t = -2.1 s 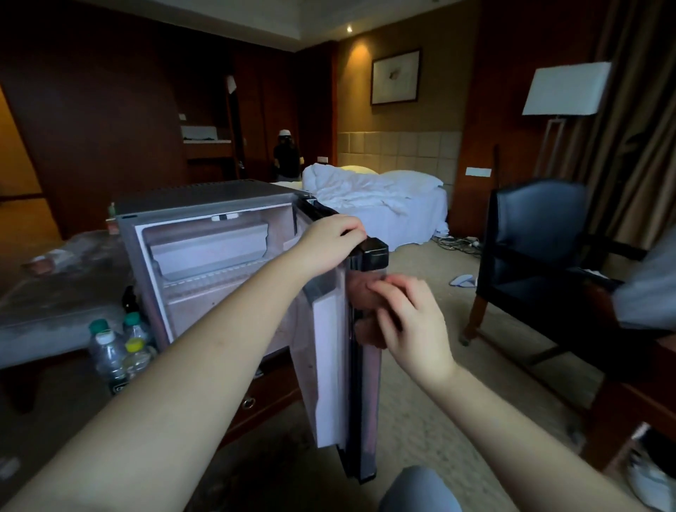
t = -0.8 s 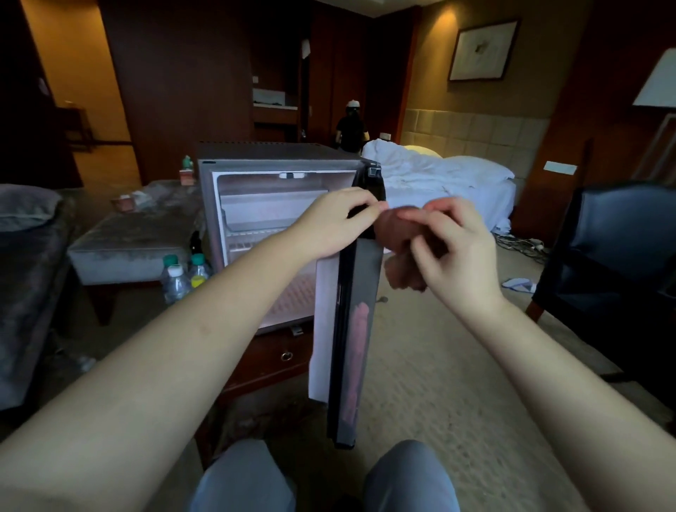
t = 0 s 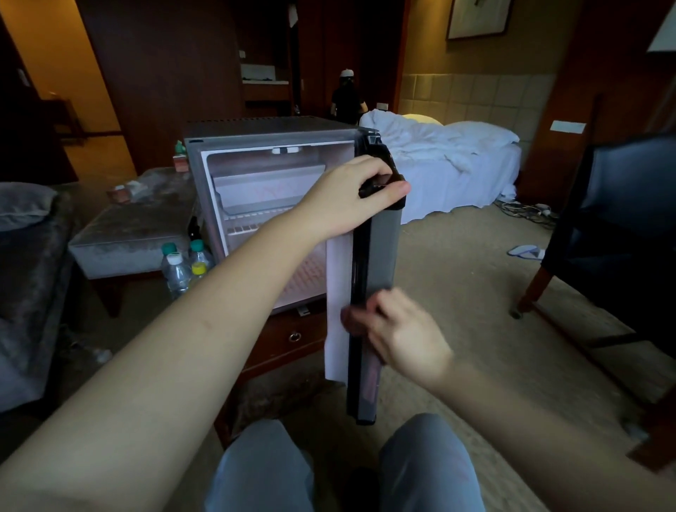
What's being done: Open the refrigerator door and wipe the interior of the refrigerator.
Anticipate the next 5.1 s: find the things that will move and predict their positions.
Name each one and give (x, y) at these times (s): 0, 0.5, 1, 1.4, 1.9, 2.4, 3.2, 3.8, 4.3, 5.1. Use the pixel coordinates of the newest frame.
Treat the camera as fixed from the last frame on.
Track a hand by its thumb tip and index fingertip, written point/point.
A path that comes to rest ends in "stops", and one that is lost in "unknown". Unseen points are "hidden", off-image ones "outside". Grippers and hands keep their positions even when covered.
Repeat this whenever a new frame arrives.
brown cleaning cloth: (359, 324) (382, 285) (384, 296) (365, 395) (375, 370) (372, 354) (363, 362) (357, 430) (367, 285) (358, 452)
grey mini fridge door: (368, 280) (370, 278) (369, 278) (365, 283) (380, 291) (379, 291) (381, 289) (364, 287) (350, 293) (333, 271)
left hand: (406, 183)/(389, 188) (409, 193)/(390, 190) (411, 196)/(393, 180) (408, 195)/(392, 160) (420, 198)/(406, 167) (414, 199)/(401, 168) (416, 198)/(402, 168) (397, 199)/(385, 172) (379, 206)/(369, 168) (320, 368)/(310, 355)
right hand: (360, 320)/(358, 309) (405, 273)/(385, 256) (411, 283)/(387, 269) (371, 407)/(358, 386) (394, 368)/(381, 357) (398, 350)/(385, 338) (386, 355)/(374, 342) (367, 425)/(355, 417) (393, 282)/(380, 257) (378, 463)/(364, 440)

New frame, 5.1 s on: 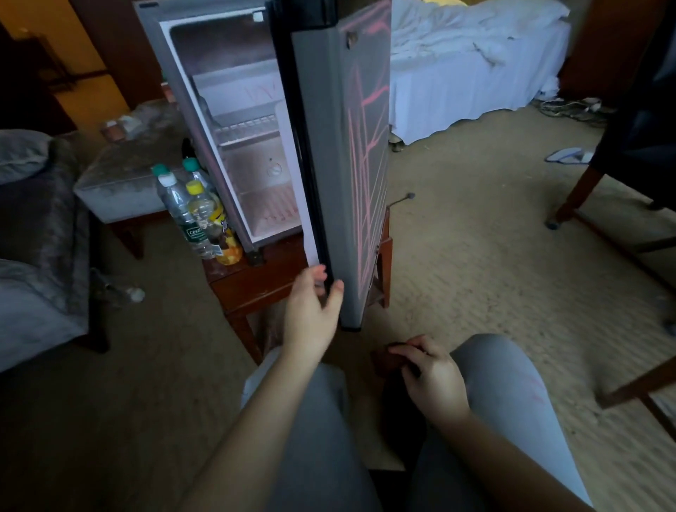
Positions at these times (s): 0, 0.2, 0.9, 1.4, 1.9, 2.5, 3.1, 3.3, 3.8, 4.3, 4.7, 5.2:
brown cleaning cloth: (387, 361) (388, 358) (399, 340) (393, 348) (379, 357) (375, 361) (354, 293) (335, 247) (290, 145) (336, 135) (264, 85) (180, 36)
grey mini fridge door: (343, 164) (343, 165) (398, 171) (379, 173) (365, 177) (355, 175) (332, 151) (318, 131) (308, 86) (301, 79) (273, 88) (273, 88)
left hand: (338, 278)/(326, 266) (334, 289)/(323, 277) (395, 280)/(375, 278) (386, 288)/(365, 271) (397, 298)/(361, 279) (387, 284)/(355, 268) (279, 220)/(267, 220) (235, 148)/(209, 125) (161, 20)/outside (147, 2)/(156, 3) outside outside
right hand: (408, 371)/(392, 350) (401, 370)/(393, 349) (407, 351)/(409, 337) (406, 356)/(407, 345) (378, 353)/(381, 340) (383, 356)/(378, 343) (366, 284)/(364, 274) (346, 237)/(346, 219) (295, 130)/(292, 111) (340, 129)/(331, 97) (270, 57)/(273, 37) (178, 43)/(180, 23)

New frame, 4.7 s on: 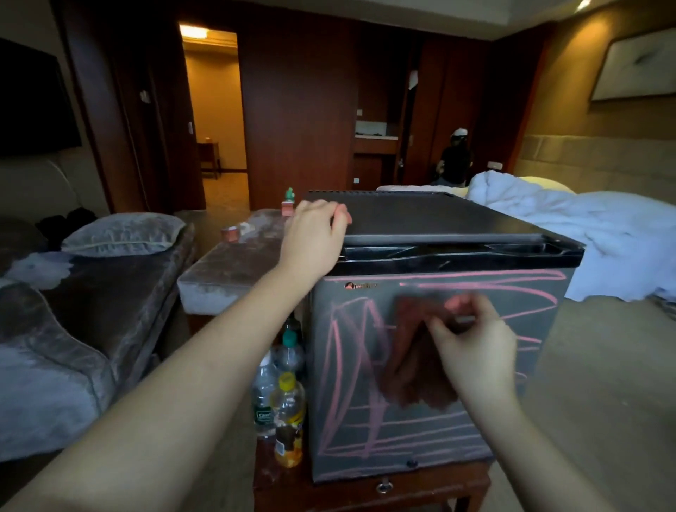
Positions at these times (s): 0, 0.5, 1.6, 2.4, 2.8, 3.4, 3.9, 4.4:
brown cleaning cloth: (418, 350) (344, 279) (524, 301) (463, 294) (548, 272) (511, 320) (501, 316) (520, 325)
right hand: (432, 318)/(447, 310) (339, 284)/(349, 270) (537, 263)/(539, 248) (491, 263)/(473, 244) (523, 233)/(511, 232) (528, 287)/(530, 277) (505, 288)/(505, 272) (536, 285)/(537, 272)

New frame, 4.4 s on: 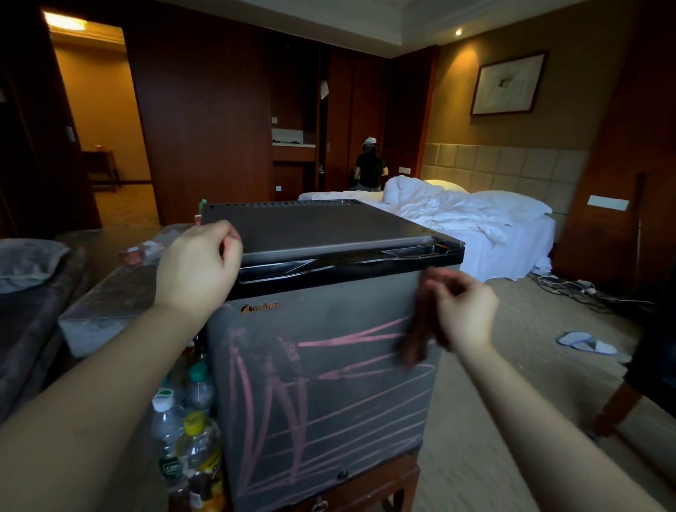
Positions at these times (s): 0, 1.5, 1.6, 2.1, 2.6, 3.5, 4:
brown cleaning cloth: (420, 322) (198, 391) (198, 394) (251, 381) (231, 397) (271, 385) (291, 375)
left hand: (225, 233)/(235, 242) (182, 278)/(199, 269) (171, 282)/(199, 268) (145, 301)/(198, 261) (166, 315)/(201, 264) (201, 316)/(200, 265) (199, 311)/(197, 263)
right hand: (430, 283)/(429, 271) (192, 339)/(185, 318) (191, 340)/(183, 316) (243, 324)/(237, 318) (222, 336)/(215, 327) (280, 350)/(271, 334) (302, 333)/(290, 320)

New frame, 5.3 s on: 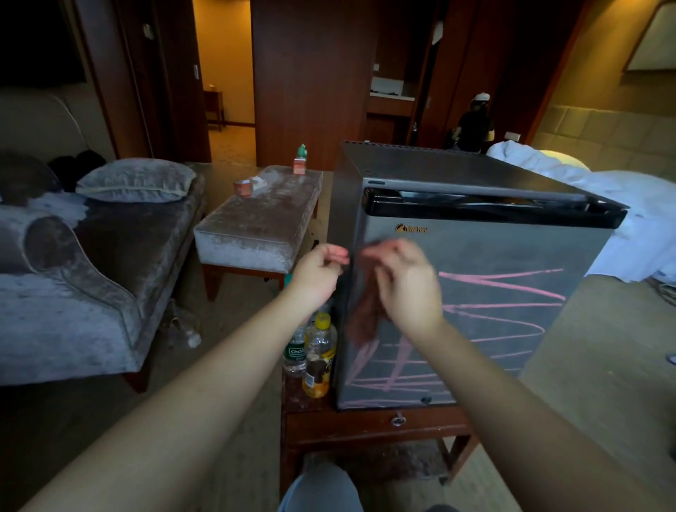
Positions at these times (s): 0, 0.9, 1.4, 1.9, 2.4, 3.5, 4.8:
brown cleaning cloth: (365, 301) (377, 356) (435, 413) (478, 411) (483, 244) (431, 321) (468, 322)
left hand: (333, 262)/(347, 253) (368, 353)/(354, 319) (427, 390)/(420, 376) (468, 351)/(460, 329) (407, 247)/(417, 205) (413, 227)/(417, 194) (414, 229)/(417, 194)
right hand: (383, 260)/(367, 250) (381, 329)/(379, 312) (476, 363)/(486, 332) (485, 393)/(489, 356) (497, 248)/(498, 222) (404, 336)/(423, 304) (469, 333)/(470, 301)

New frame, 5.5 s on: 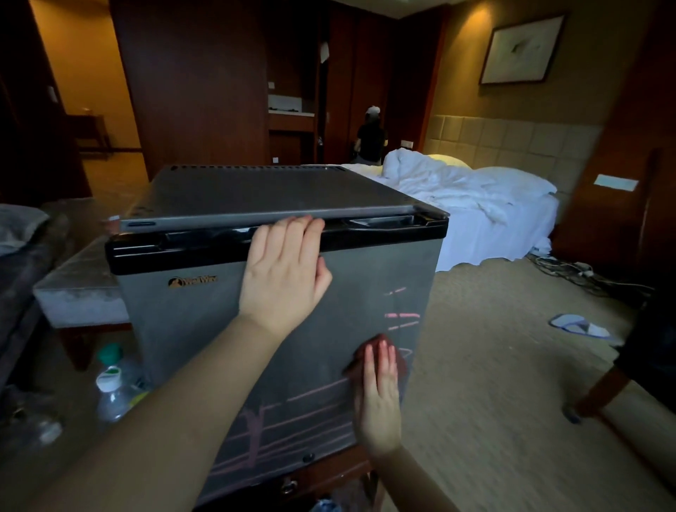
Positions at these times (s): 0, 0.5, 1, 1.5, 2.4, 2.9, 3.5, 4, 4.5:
brown cleaning cloth: (374, 361) (383, 321) (417, 262) (408, 350) (410, 384) (392, 380) (334, 383) (353, 387) (363, 398)
left hand: (312, 252)/(307, 217) (313, 250)/(306, 214) (312, 251)/(305, 215) (313, 254)/(307, 217) (326, 439)/(331, 401) (336, 454)/(338, 417) (306, 447)/(308, 417) (254, 458)/(257, 437) (214, 463)/(222, 450)
right hand: (364, 377)/(372, 341) (368, 329)/(387, 293) (412, 263)/(434, 238) (408, 344)/(426, 325) (403, 388)/(412, 371) (390, 390)/(409, 367) (341, 396)/(344, 372) (348, 399)/(360, 384) (364, 396)/(378, 383)

